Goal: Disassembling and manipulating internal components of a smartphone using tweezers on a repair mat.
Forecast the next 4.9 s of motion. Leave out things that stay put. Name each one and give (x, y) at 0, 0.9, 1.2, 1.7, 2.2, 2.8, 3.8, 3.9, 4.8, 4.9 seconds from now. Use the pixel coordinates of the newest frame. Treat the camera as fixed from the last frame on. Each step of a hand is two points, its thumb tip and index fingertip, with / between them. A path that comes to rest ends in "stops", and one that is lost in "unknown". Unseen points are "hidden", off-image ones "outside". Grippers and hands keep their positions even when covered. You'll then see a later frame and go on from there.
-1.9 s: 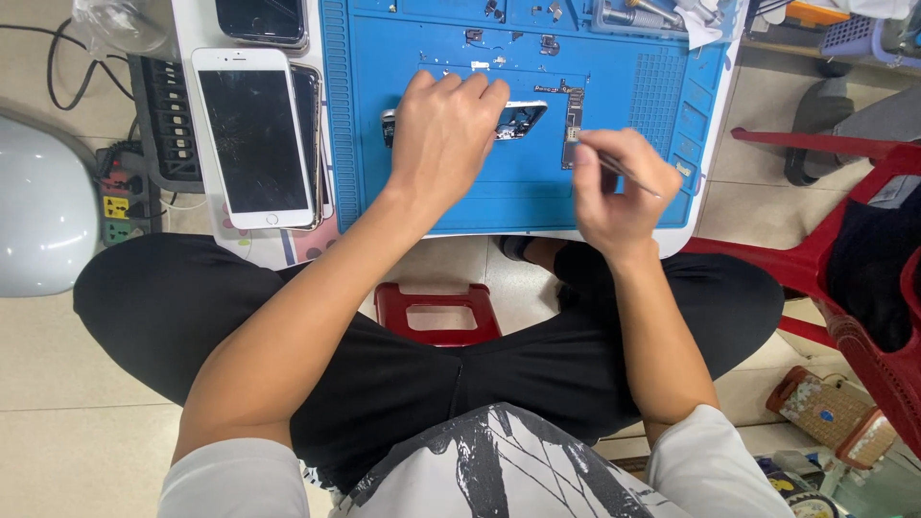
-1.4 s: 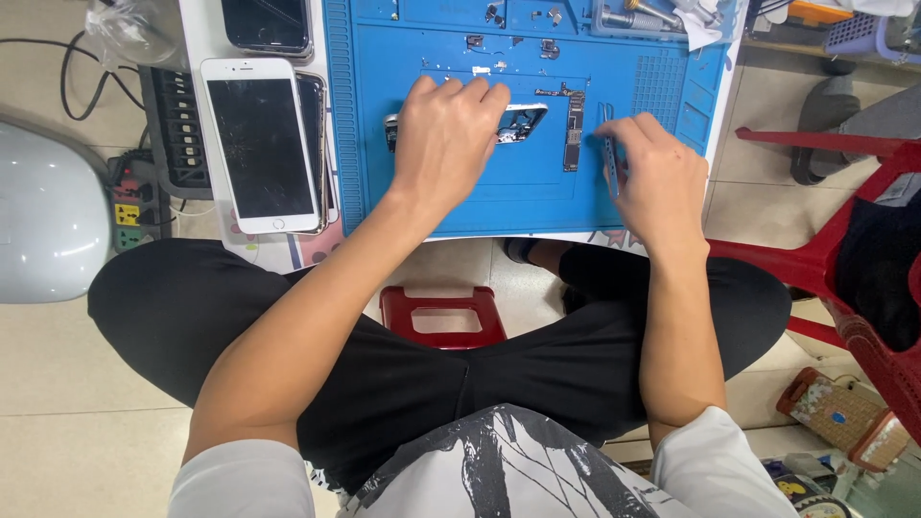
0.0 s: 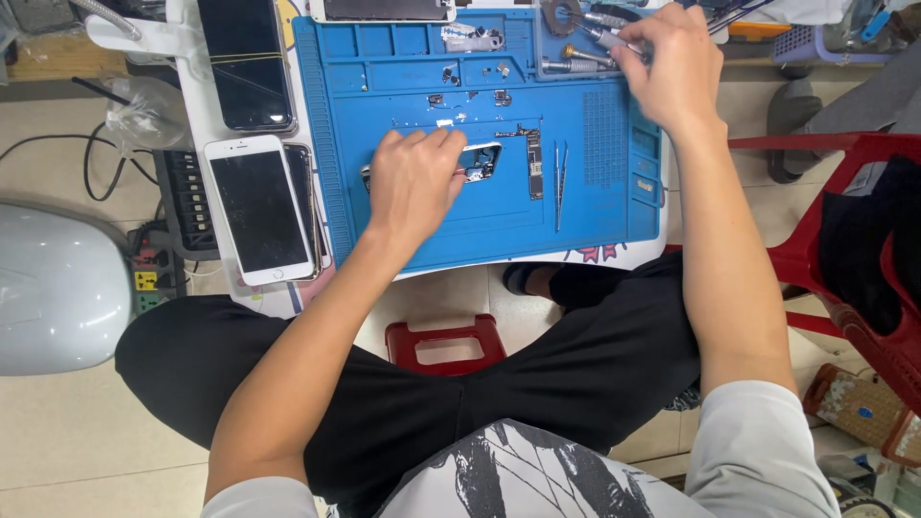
gray precision screwdriver: (619, 39) (653, 61) (526, 151) (496, 154) (496, 157) (496, 151) (496, 152) (497, 152) (478, 152) (476, 146)
right hand: (616, 45)/(625, 35) (672, 41)/(661, 55) (525, 150)/(525, 151) (491, 152)/(492, 155) (490, 155)/(498, 163) (488, 152)/(494, 154) (488, 152)/(493, 155) (488, 152)/(493, 155) (470, 141)/(496, 147) (473, 137)/(493, 143)

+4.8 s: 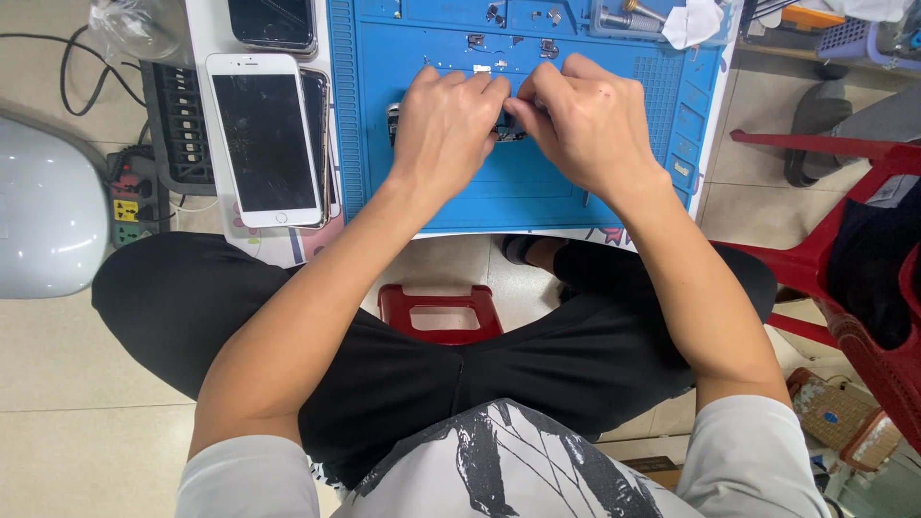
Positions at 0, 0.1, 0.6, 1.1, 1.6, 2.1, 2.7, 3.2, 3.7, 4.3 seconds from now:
gray precision screwdriver: (524, 107) (523, 99) (516, 96) (517, 93) (518, 95) (533, 96) (653, 100) (575, 132) (551, 131) (545, 129)
left hand: (484, 124)/(487, 111) (484, 126)/(488, 109) (483, 126)/(487, 106) (488, 128)/(489, 101) (486, 128)/(488, 102) (490, 132)/(488, 103) (496, 120)/(488, 101) (503, 117)/(492, 114) stops
right hand: (516, 93)/(546, 104) (521, 88)/(543, 98) (523, 91)/(519, 84) (532, 88)/(513, 85) (531, 91)/(511, 84) (528, 90)/(521, 80) (664, 82)/(657, 74) (555, 132)/(549, 115) (535, 131)/(541, 137) (535, 130)/(545, 135)

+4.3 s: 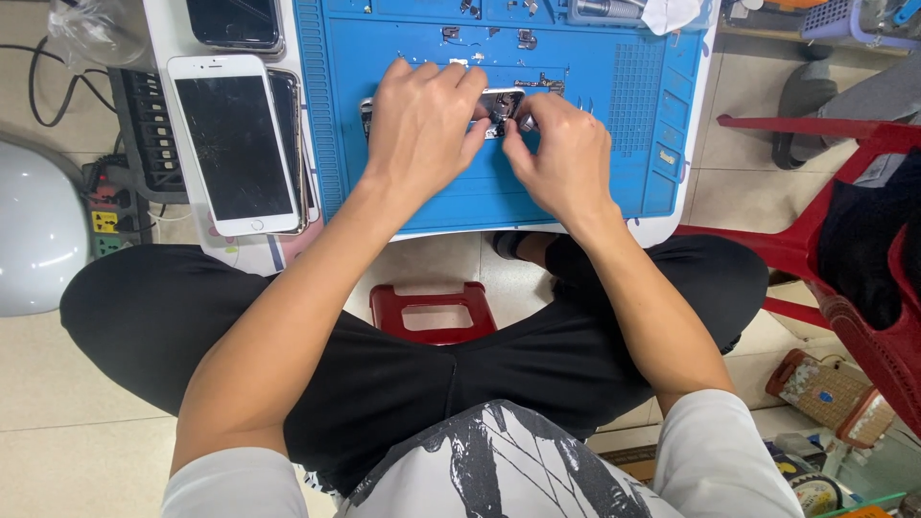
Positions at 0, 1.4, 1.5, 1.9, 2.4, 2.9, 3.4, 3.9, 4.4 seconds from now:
opened smartphone housing: (492, 112) (493, 112) (493, 111) (465, 112) (481, 163) (479, 171) (482, 174) (470, 162) (473, 112)
gray precision screwdriver: (524, 122) (522, 121) (523, 121) (561, 113) (561, 124) (549, 124) (549, 131) (558, 128) (597, 101)
left hand: (483, 114)/(466, 103) (494, 114)/(467, 101) (493, 114)/(468, 99) (502, 96)/(464, 110) (516, 137)/(498, 126) (493, 126)/(490, 119) (499, 137)/(494, 132) (494, 114)/(480, 110) (471, 128)/(468, 72)
right hand: (514, 123)/(524, 128) (515, 123)/(531, 129) (515, 122)/(531, 129) (530, 97)/(524, 100) (527, 115)/(519, 112) (511, 125)/(503, 110) (513, 134)/(503, 123) (517, 121)/(515, 124) (556, 91)/(545, 84)

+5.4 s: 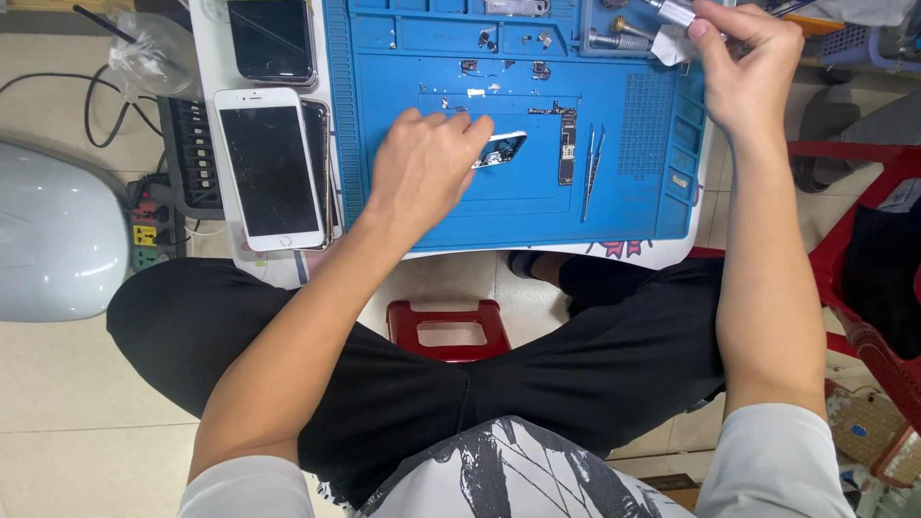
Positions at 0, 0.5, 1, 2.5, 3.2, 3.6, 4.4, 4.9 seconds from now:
opened smartphone housing: (492, 150) (492, 147) (494, 144) (475, 141) (476, 136) (478, 138) (494, 152) (500, 158)
gray precision screwdriver: (676, 13) (656, 15) (643, 25) (643, 25) (643, 25) (643, 25) hidden hidden
left hand: (461, 164)/(467, 145) (475, 151)/(466, 141) (476, 152)/(468, 140) (447, 152)/(479, 100) (434, 146)/(476, 97) (435, 142)/(478, 97) (438, 157)/(471, 144) (430, 167)/(474, 152)
right hand: (697, 19)/(692, 0) (679, 21)/(676, 9) (697, 13)/(694, 11) (514, 171)/(514, 170) (483, 156)/(486, 172) (482, 162)/(487, 177) (583, 170)/(579, 176) (586, 166)/(611, 181)

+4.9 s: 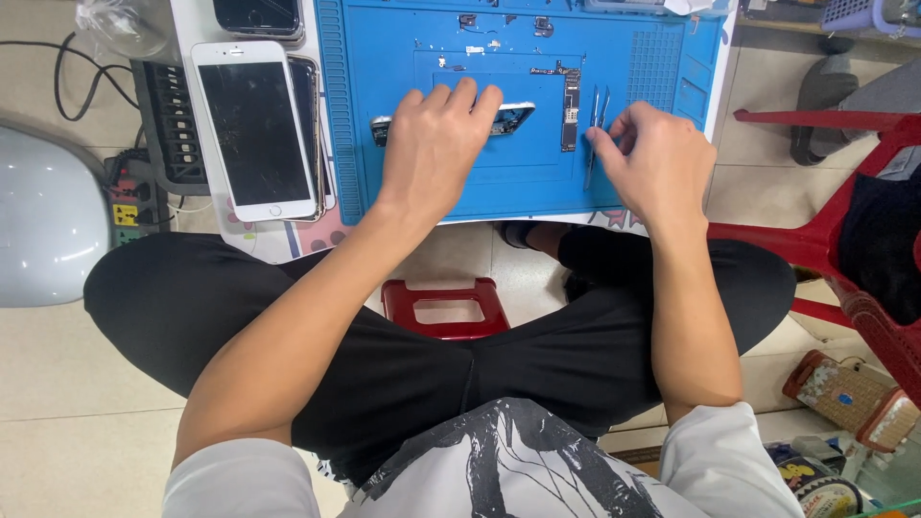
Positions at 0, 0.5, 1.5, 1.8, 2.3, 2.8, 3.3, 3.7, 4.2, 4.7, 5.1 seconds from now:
metal tweezers: (594, 129) (621, 118) (668, 88) (667, 108) (706, 86) (699, 90) (698, 88) (672, 96) (601, 92) (596, 90) (604, 105)
left hand: (428, 132)/(475, 113) (427, 129)/(474, 111) (436, 125)/(487, 102) (433, 125)/(492, 96) (460, 111)/(505, 76) (448, 114)/(501, 77) (465, 115)/(508, 64) (499, 92)/(504, 85) (497, 96)/(513, 93) (499, 93)/(514, 99) (502, 90)/(511, 97)
right hand: (591, 130)/(616, 146) (617, 122)/(630, 132) (643, 107)/(644, 110) (631, 120)/(632, 124) (672, 85)/(668, 93) (663, 91)/(659, 100) (662, 87)/(655, 99) (622, 94)/(618, 95) (551, 95)/(546, 98) (545, 93)/(540, 96) (558, 100)/(557, 95)

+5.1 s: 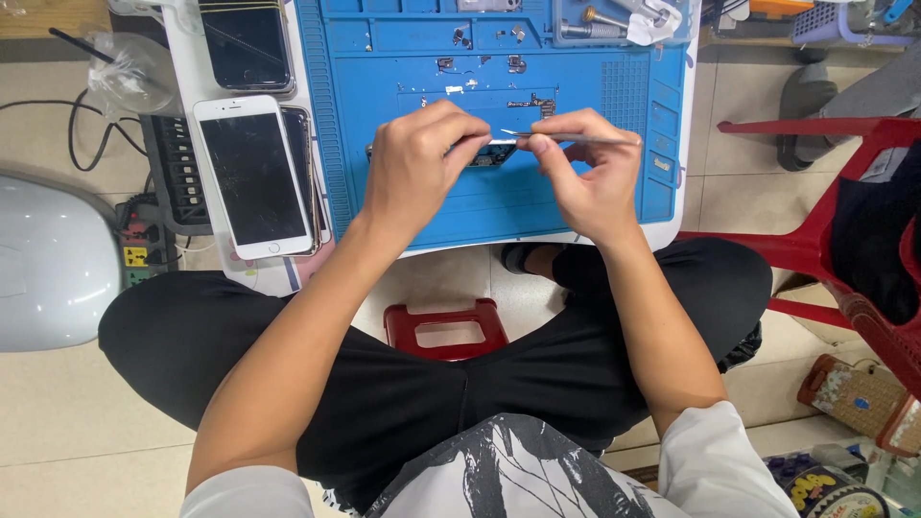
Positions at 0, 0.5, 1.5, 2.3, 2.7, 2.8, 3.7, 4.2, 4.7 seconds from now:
opened smartphone housing: (486, 152) (486, 150) (481, 146) (479, 127) stops
metal tweezers: (571, 137) (554, 175) (565, 154) (535, 157) (531, 150) (528, 152) (513, 155) stops
left hand: (479, 127)/(488, 133) (475, 128)/(488, 131) (493, 158)/(485, 128) (452, 145)/(462, 113) (459, 139)/(455, 123) (438, 127)/(453, 126) (429, 133)/(453, 125) stops
right hand: (531, 133)/(530, 129) (515, 148)/(505, 152) (526, 145)/(528, 140) (506, 153)/(502, 156) (503, 143)/(499, 146) (498, 144)/(496, 152) (485, 147)/(485, 150) stops

